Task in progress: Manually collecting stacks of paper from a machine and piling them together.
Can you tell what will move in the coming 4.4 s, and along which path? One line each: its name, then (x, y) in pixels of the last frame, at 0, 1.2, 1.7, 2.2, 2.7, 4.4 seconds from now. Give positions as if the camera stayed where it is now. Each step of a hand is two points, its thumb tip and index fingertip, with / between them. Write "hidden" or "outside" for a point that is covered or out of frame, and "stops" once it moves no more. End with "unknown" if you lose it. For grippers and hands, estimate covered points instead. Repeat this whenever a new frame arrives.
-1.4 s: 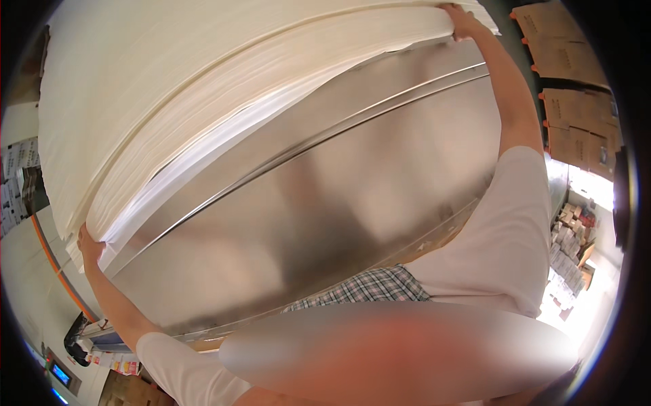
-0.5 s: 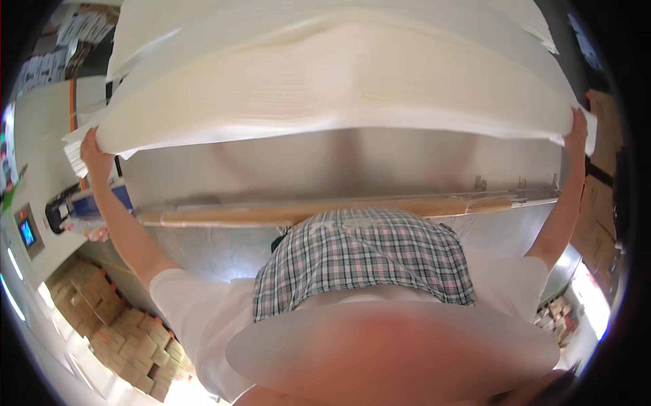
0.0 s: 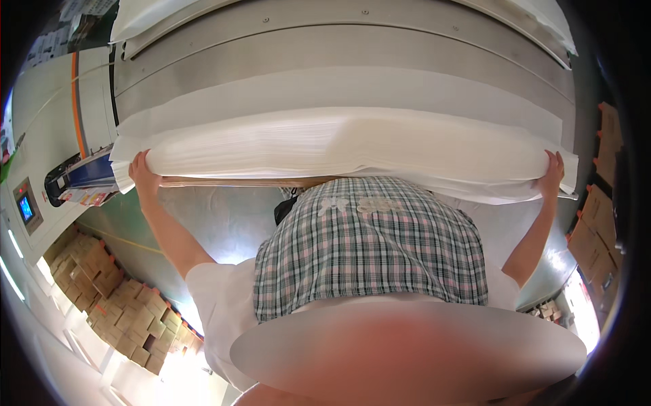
long white paper stack: (346, 142) (313, 78) (267, 76) (218, 88) (213, 101) (337, 76)
left hand: (154, 165)/(146, 148) (292, 140)/(304, 131) (132, 142)/(127, 141) (131, 94)/(132, 95) (146, 102)/(142, 109) (175, 105)/(167, 101)
right hand: (545, 172)/(548, 150) (362, 90)/(342, 78) (351, 80)/(340, 67) (343, 74)/(346, 69) (348, 72)/(353, 67) (522, 114)/(521, 100)

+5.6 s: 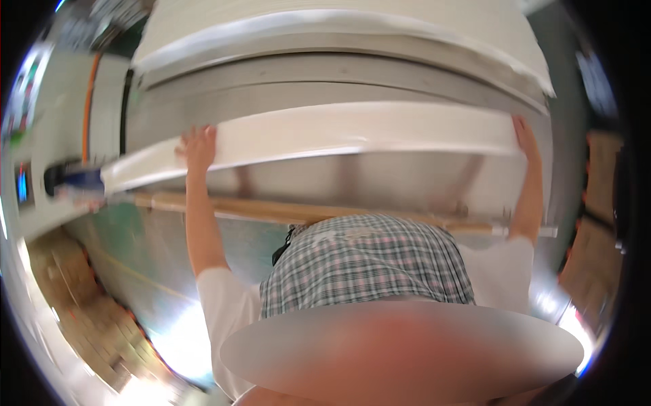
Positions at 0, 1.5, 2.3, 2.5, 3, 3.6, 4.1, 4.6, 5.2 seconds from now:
long white paper stack: (325, 130) (136, 177) (121, 180) (122, 184) (133, 174) (132, 175) (60, 169) stops
left hand: (210, 134)/(201, 129) (207, 184)/(194, 165) (186, 188)/(179, 169) (173, 188)/(163, 173) (145, 185)/(134, 177) (172, 162)/(162, 150) (146, 116)/(145, 111) (142, 48)/(148, 45) (145, 53)/(151, 52)
right hand: (512, 118)/(512, 117) (213, 162)/(210, 154) (206, 170)/(210, 160) (200, 169)/(205, 157) (207, 156)/(214, 139) (180, 175)/(190, 163) (255, 87)/(259, 90) (273, 87)/(279, 90) (268, 89)/(273, 92)

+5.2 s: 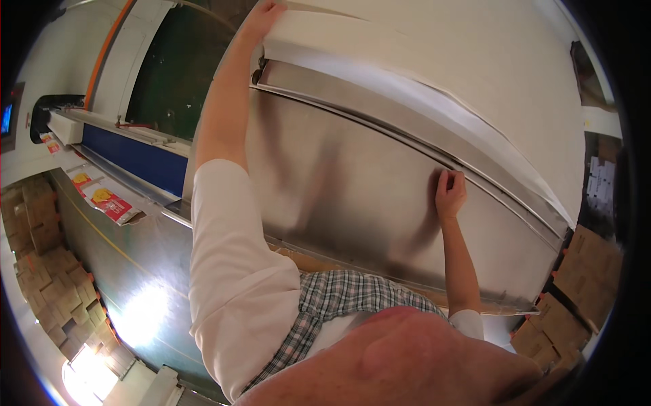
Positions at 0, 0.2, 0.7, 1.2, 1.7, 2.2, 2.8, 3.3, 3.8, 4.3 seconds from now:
long white paper stack: (427, 86) (438, 83) (456, 104) (496, 132) (520, 153) (535, 157) (472, 261) (453, 264) (458, 233) (472, 236)
left hand: (289, 3)/(289, 6) (361, 27)/(346, 17) (384, 83)/(399, 48) (354, 71)/(368, 28) (296, 58)/(311, 21) (292, 28)/outside (266, 187)/(274, 154) (240, 211)/(252, 174) (324, 153)/(329, 141) (427, 243)/(437, 233)
right hand: (447, 172)/(450, 177) (450, 172)/(453, 177) (424, 89)/(428, 76) (533, 161)/(538, 149) (564, 226)/(570, 208) (572, 227)/(583, 220) (538, 285)/(546, 276) (531, 291)/(534, 275) (539, 273)/(539, 259) (480, 245)/(489, 231)

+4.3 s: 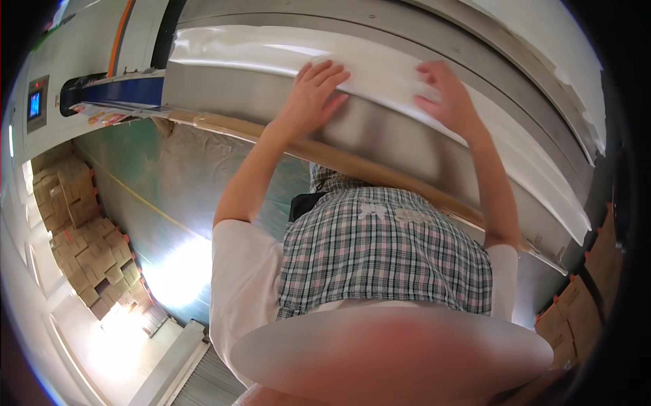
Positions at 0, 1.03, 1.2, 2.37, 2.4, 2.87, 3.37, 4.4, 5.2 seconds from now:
long white paper stack: (402, 81) (355, 109) (360, 114) (367, 119) (361, 111) (373, 103) (429, 101) (330, 99) (181, 66)
left hand: (338, 94)/(344, 78) (236, 29)/(231, 34) (222, 38)/(217, 45) (188, 62)/(190, 66) (184, 65)/(186, 68) (141, 83)/(135, 84) (286, 52)/(271, 44) (263, 100)/(255, 92) (269, 90)/(264, 93)
right hand: (426, 98)/(427, 72) (294, 79)/(288, 74) (294, 81)/(290, 76) (296, 91)/(286, 80) (296, 91)/(287, 79) (468, 133)/(473, 116) (579, 199)/(581, 190) (491, 167)/(487, 148) (334, 77)/(334, 74)

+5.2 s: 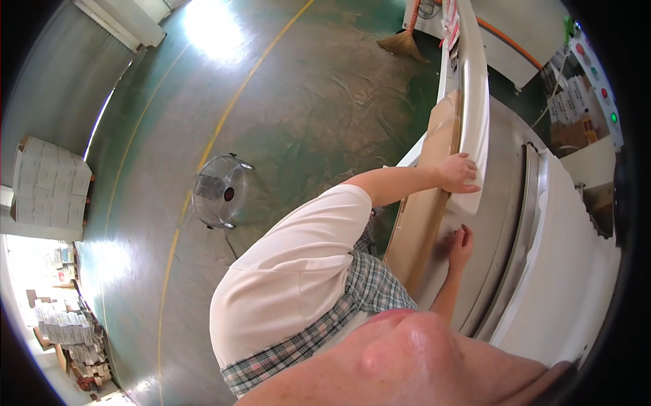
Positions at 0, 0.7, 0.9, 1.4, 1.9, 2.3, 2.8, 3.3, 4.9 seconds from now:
long white paper stack: (474, 96) (501, 15) (501, 15) (501, 15) (501, 15) (501, 15) (501, 15) (501, 15) hidden
long white paper stack: hidden hidden hidden hidden hidden (538, 237) (530, 255) (529, 253) (505, 334)
left hand: (476, 190)/(469, 181) (454, 215)/(450, 208) (447, 211)/(447, 208) (542, 151)/(540, 151) (552, 154)/(551, 160) (547, 154)/(544, 158) (533, 217)/(542, 214) (524, 207)/(539, 213) (544, 150)/(560, 156)
right hand: (464, 232)/(462, 231) (480, 285)/(479, 287) (472, 288)/(471, 292) (470, 288)/(469, 290) (470, 284)/(469, 285) (471, 283)/(471, 284) (470, 283)/(469, 285) (539, 214)/(545, 220) outside

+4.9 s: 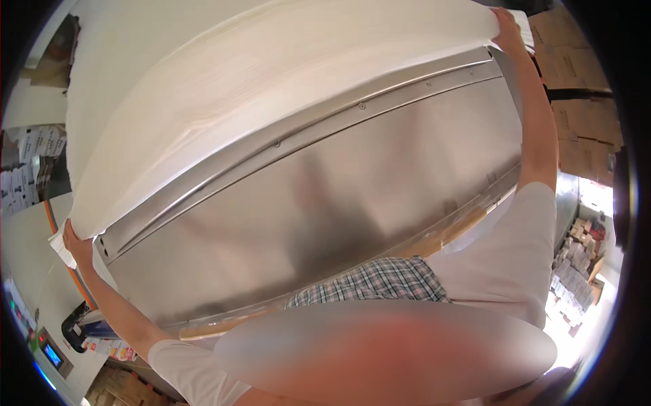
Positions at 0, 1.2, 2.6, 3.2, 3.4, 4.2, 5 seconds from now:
long white paper stack: (244, 91) (305, 238) (230, 247) (180, 281) (171, 282) (168, 290) (229, 281)
left hand: (88, 232)/(70, 218) (154, 305)/(150, 283) (231, 288)/(216, 277) (135, 289)/(127, 285) (145, 296)/(148, 293) (139, 299)/(142, 294) (144, 291)/(147, 291)
right hand: (491, 32)/(489, 7) (499, 132)/(483, 117) (198, 266)/(192, 258) (164, 293)/(157, 297) (137, 284)/(129, 276) (141, 296)/(140, 276) (316, 233)/(303, 223)

